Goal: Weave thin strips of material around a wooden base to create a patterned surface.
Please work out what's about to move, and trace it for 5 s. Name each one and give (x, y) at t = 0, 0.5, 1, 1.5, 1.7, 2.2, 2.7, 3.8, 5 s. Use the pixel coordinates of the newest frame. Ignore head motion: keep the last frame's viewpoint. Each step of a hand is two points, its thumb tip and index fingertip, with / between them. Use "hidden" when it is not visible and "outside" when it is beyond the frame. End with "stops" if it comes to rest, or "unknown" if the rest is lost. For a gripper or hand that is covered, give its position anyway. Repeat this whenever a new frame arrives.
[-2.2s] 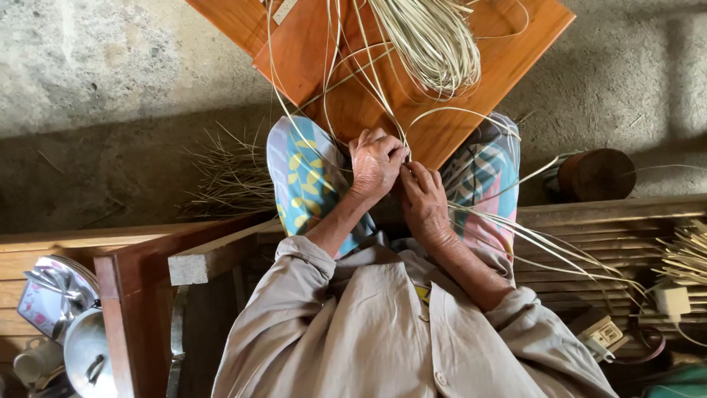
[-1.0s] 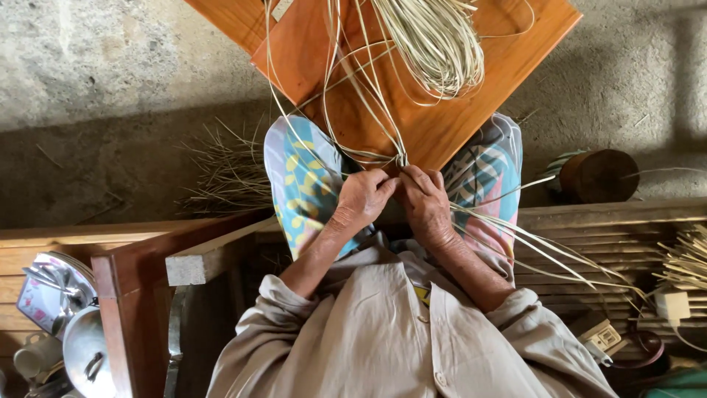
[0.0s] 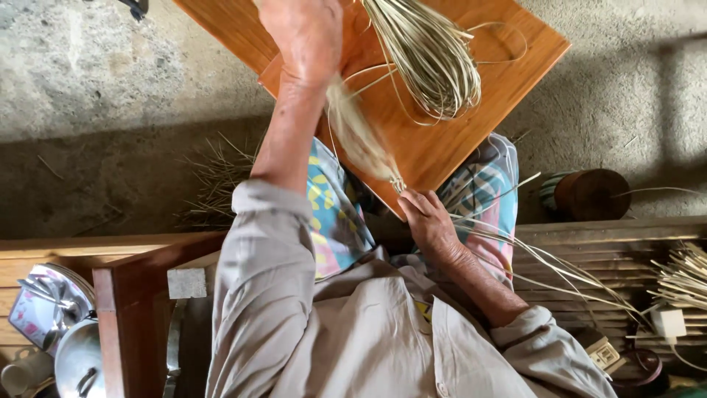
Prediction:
partly woven bunch of pale strips: (397, 184) (398, 178) (401, 172) (398, 170) (395, 170) (390, 178) (368, 188) stops
single thin pale strip: hidden hidden hidden (441, 121) (444, 123) (455, 150) (413, 176) (425, 138) (443, 188)
right hand: (405, 214)/(398, 199) (408, 210)/(402, 193) (403, 195)/(398, 186) (449, 145)/(449, 135) (442, 129)/(444, 124) (463, 168)/(472, 162) (421, 189)/(422, 186) (574, 145)/(565, 145) (451, 193)/(447, 189)

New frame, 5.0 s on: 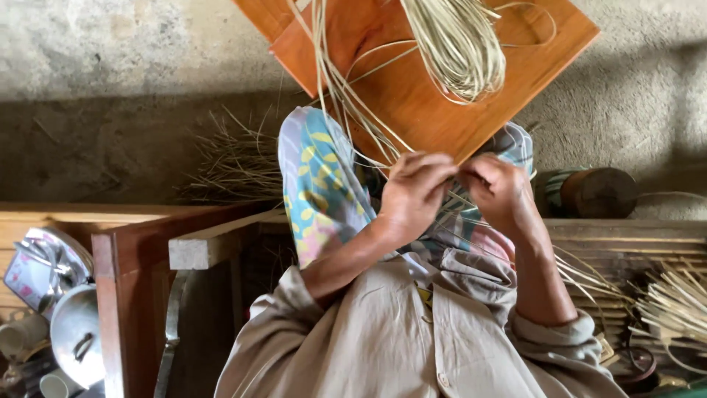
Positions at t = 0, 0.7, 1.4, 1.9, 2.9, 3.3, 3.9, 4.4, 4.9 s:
single thin pale strip: (457, 170) (465, 181) (483, 158) (370, 32) (461, 147) (440, 132) (409, 131) (431, 167) (416, 138)
left hand: (452, 183)/(458, 170) (447, 172)/(449, 171) (376, 111)/(376, 122) (405, 139)/(396, 134) (376, 123)/(373, 128) (343, 114)/(340, 121) (297, 103)/(297, 109) (422, 154)/(422, 157) (423, 209)/(419, 194)
right hand: (465, 176)/(461, 172) (473, 183)/(469, 186) (572, 203)/(571, 196) (554, 170)/(547, 180) (560, 182)/(561, 181) (580, 173)/(577, 171) (507, 160)/(506, 162) (462, 170)/(458, 172) (512, 165)/(508, 175)

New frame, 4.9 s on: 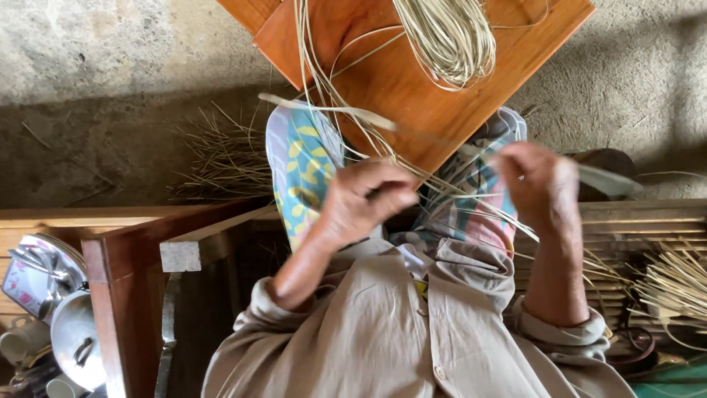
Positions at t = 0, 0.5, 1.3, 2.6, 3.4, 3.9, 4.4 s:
single thin pale strip: (409, 130) (432, 168) hidden hidden hidden hidden hidden
single thin pale strip: hidden hidden hidden (451, 145) (408, 162) (391, 147) (415, 160)
left hand: (415, 203)/(412, 188) (326, 196)/(330, 195) (311, 274)/(308, 274) (388, 197)/(392, 190) (390, 163)/(385, 168) (269, 149)/(261, 152) (424, 167)/(418, 171)
right hand: (507, 156)/(503, 167) (575, 158)/(568, 162) (499, 141)/(498, 133) (449, 182)/(449, 179) (431, 164)/(430, 164) (531, 149)/(526, 150) (449, 178)/(444, 164)

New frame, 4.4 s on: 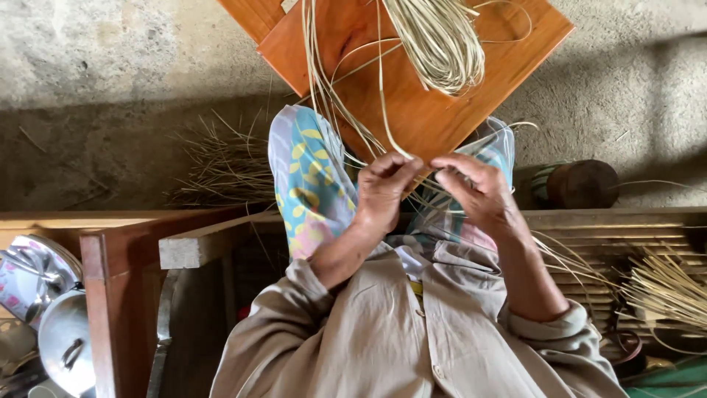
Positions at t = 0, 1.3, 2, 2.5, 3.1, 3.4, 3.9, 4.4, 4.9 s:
single thin pale strip: (409, 157) (407, 150) (416, 136) (431, 42) (382, 124) (384, 119) (390, 125) (423, 153) (427, 151)
left hand: (418, 164)/(412, 168) (445, 180)/(447, 177) (341, 118)/(343, 123) (429, 191)/(424, 180) (343, 77)/(342, 75) (325, 56)/(320, 59) (333, 62)/(314, 60) (406, 154)/(418, 148) (392, 151)/(392, 154)
right hand: (442, 174)/(437, 161) (458, 189)/(458, 188) (598, 193)/(592, 192) (512, 169)/(506, 174) (511, 249)/(503, 245) (527, 241)/(521, 230) (584, 253)/(575, 250) (425, 157)/(431, 156) (472, 150)/(469, 149)

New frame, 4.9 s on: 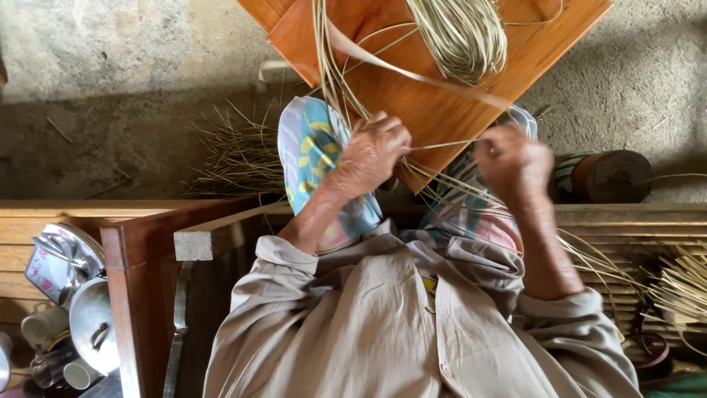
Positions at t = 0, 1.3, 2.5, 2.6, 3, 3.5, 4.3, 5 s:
partly woven bunch of pale strips: (405, 163) (416, 145) (417, 142) (416, 143) (417, 143) (420, 140) (417, 136) (424, 143)
single thin pale strip: (442, 145) (474, 124) (475, 125) (474, 126) (474, 127) (482, 127) (489, 137) (431, 115)
right hand: (490, 144)/(487, 142) (414, 171)/(422, 166) (410, 167)/(416, 161) (411, 167)/(416, 161) (414, 169)/(416, 162) (420, 141)/(412, 142) (418, 143)/(416, 140) (423, 167)/(428, 161)

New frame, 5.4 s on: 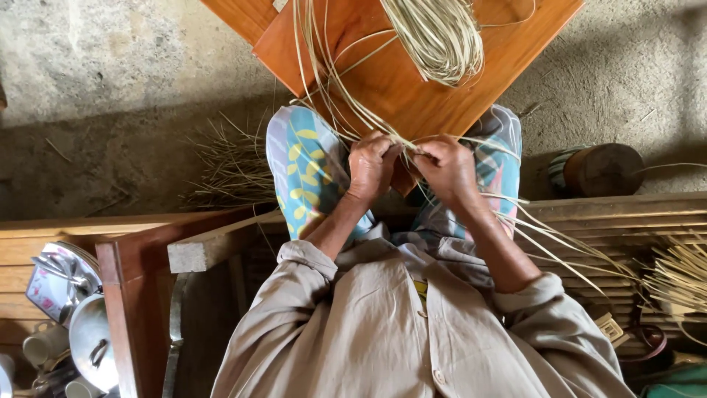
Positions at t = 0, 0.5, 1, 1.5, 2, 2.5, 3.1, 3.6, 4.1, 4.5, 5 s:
partly woven bunch of pale strips: (407, 148) (403, 147) (401, 146) (400, 146) (400, 147) (398, 149) (402, 151) (406, 155) (402, 156) (399, 155) (391, 141)
left hand: (405, 145)/(398, 149) (400, 150)/(395, 143) (400, 148)/(395, 143) (400, 147)/(398, 143) (399, 148)/(399, 144) (401, 146)/(397, 148) (403, 150)/(398, 149) (404, 129)/(394, 133) (353, 106)/(331, 88) (393, 151)/(386, 152) (391, 151)/(389, 145)
right hand: (413, 158)/(414, 152) (404, 158)/(411, 154) (410, 160)/(411, 156) (404, 146)/(409, 166) (418, 146)/(417, 142) (428, 161)/(433, 159) (392, 188)/(405, 157) (398, 172)/(398, 161) (403, 177)/(399, 162) (401, 173)/(398, 165) (398, 148)/(396, 136)

